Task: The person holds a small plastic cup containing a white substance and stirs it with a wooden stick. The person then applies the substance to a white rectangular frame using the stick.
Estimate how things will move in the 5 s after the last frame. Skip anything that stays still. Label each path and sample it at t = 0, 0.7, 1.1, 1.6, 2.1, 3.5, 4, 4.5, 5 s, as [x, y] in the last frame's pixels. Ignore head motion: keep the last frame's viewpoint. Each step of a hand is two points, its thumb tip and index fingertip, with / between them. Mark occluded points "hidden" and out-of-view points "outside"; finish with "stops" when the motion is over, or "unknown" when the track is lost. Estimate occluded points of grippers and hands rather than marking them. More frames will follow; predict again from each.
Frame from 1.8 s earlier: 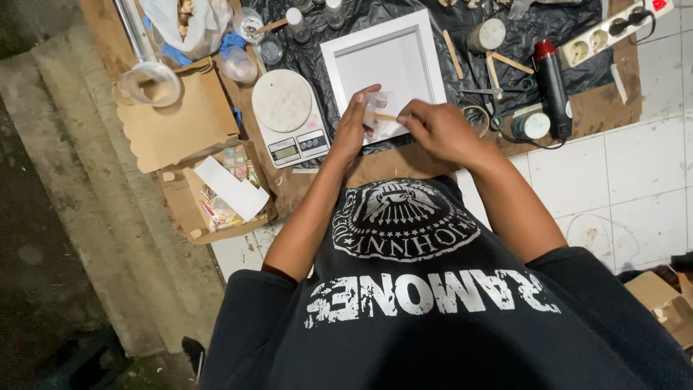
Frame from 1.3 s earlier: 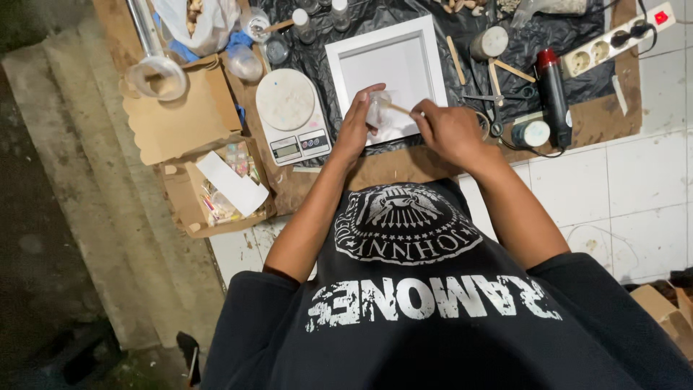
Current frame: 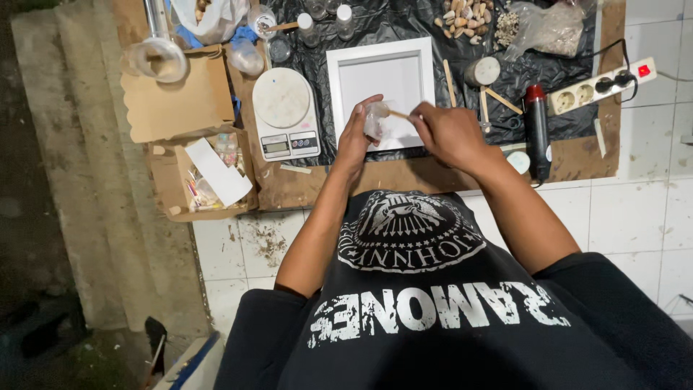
small translucent plastic cup: [376, 120] [354, 117] [354, 115] [356, 114] [356, 117] [353, 124] [359, 128] [358, 122] [356, 119]
wooden stirring stick: [398, 115] [367, 131] [366, 131] [376, 114] [374, 116] [365, 107] [370, 107] [380, 116] [374, 123]
left hand: [359, 107]/[378, 97] [338, 99]/[358, 92] [339, 97]/[360, 91] [341, 97]/[362, 91] [340, 99]/[361, 95] [336, 98]/[365, 96] [343, 104]/[368, 105] [342, 98]/[370, 103] [338, 99]/[365, 100]
right hand: [415, 120]/[416, 118] [383, 137]/[386, 137] [383, 136]/[385, 135] [392, 121]/[394, 122] [384, 122]/[382, 118] [379, 110]/[382, 110] [384, 107]/[390, 112] [396, 109]/[402, 117] [387, 122]/[397, 127]

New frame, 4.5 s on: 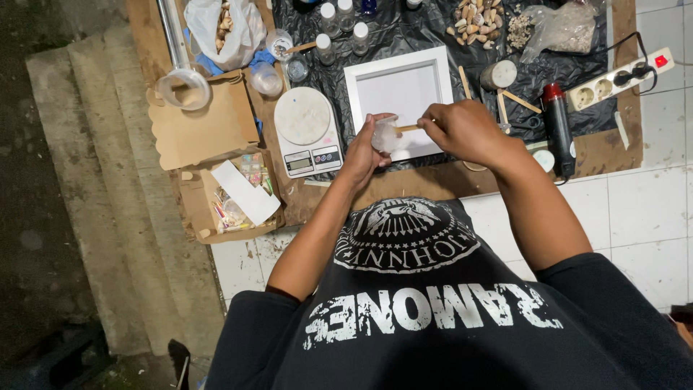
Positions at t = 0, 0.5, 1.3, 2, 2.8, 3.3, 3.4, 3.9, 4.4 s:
wooden stirring stick: [409, 128] [405, 136] [409, 129] [401, 138] [405, 129] [402, 126] [405, 127] [394, 140] [403, 137]
right hand: [426, 120]/[431, 127] [419, 133]/[428, 137] [425, 128]/[426, 127] [421, 143]/[417, 139] [418, 130]/[413, 129] [414, 130]/[403, 126] [419, 127]/[410, 126] [405, 137]/[398, 140] [412, 126]/[406, 132]

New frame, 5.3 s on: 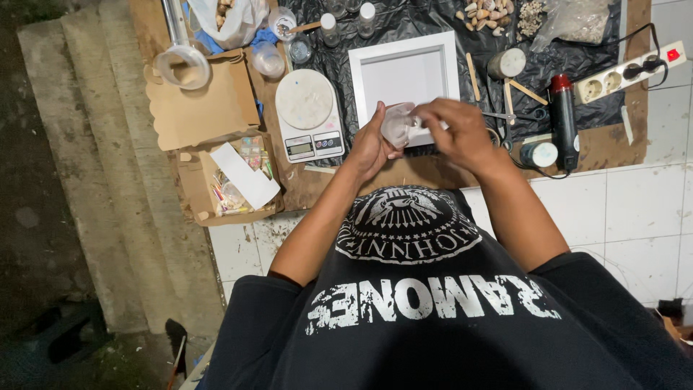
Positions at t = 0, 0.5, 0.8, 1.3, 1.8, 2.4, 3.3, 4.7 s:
wooden stirring stick: [412, 116] [412, 108] [405, 119] [399, 120] [401, 117] [409, 129] [401, 134] [412, 125]
right hand: [423, 116]/[415, 120] [429, 108]/[420, 114] [418, 119]/[408, 125] [413, 119]/[406, 125] [412, 120]/[407, 123] [416, 120]/[412, 127] [413, 125]/[407, 130] [422, 135]/[420, 137]

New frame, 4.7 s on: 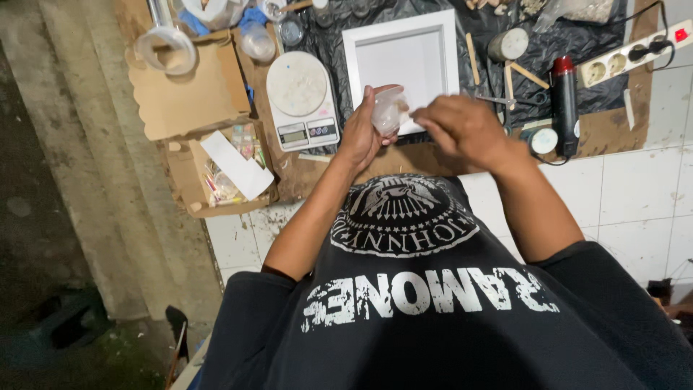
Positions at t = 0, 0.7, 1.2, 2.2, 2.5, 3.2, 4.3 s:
right hand: [419, 121]/[416, 123] [413, 125]/[410, 129] [412, 108]/[409, 118] [406, 115]/[400, 120] [413, 116]/[400, 118] [413, 110]/[404, 113] [414, 110]/[408, 117]

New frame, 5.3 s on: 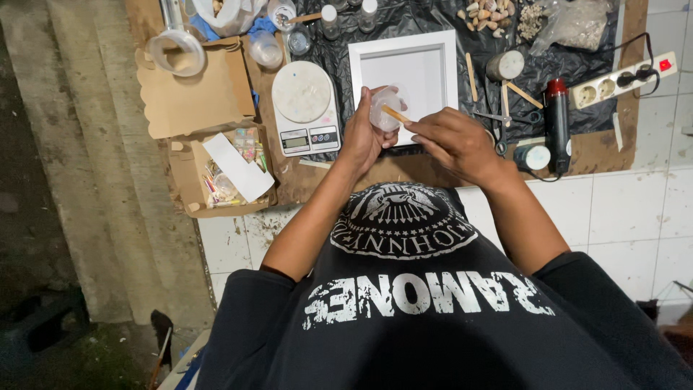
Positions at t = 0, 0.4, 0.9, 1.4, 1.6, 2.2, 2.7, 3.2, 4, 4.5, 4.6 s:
wooden stirring stick: [397, 116] [420, 130] [400, 123] [429, 126] [414, 116] [410, 120] [412, 117] [405, 111] [406, 122] [406, 112] [408, 110]
right hand: [417, 139]/[410, 132] [441, 152]/[432, 144] [422, 136]/[417, 130] [451, 137]/[446, 131] [435, 132]/[431, 123] [418, 131]/[417, 120] [419, 119]/[414, 113] [415, 111]/[405, 112] [421, 116]/[413, 118] [417, 114]/[409, 113] [418, 110]/[412, 109]

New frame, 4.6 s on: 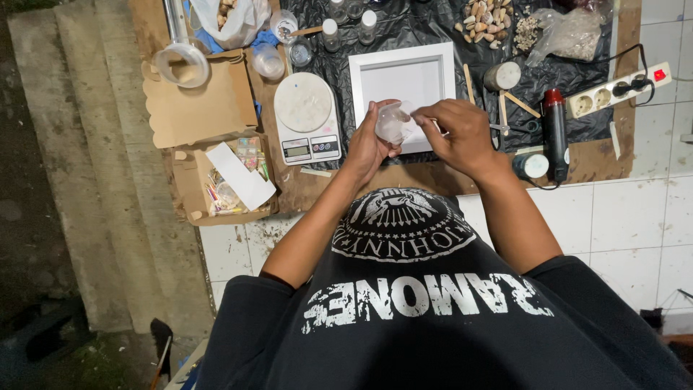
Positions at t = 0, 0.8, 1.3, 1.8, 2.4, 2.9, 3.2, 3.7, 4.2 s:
wooden stirring stick: [407, 116] [403, 135] [400, 131] [407, 116] [410, 112] [402, 123] [404, 121] [400, 131] [410, 128]
right hand: [416, 116]/[411, 115] [416, 129]/[411, 132] [405, 129]/[399, 131] [419, 112]/[415, 116] [422, 112]/[415, 115] [414, 123]/[406, 128] [416, 122]/[407, 125] [417, 124]/[409, 130] [423, 119]/[416, 127]

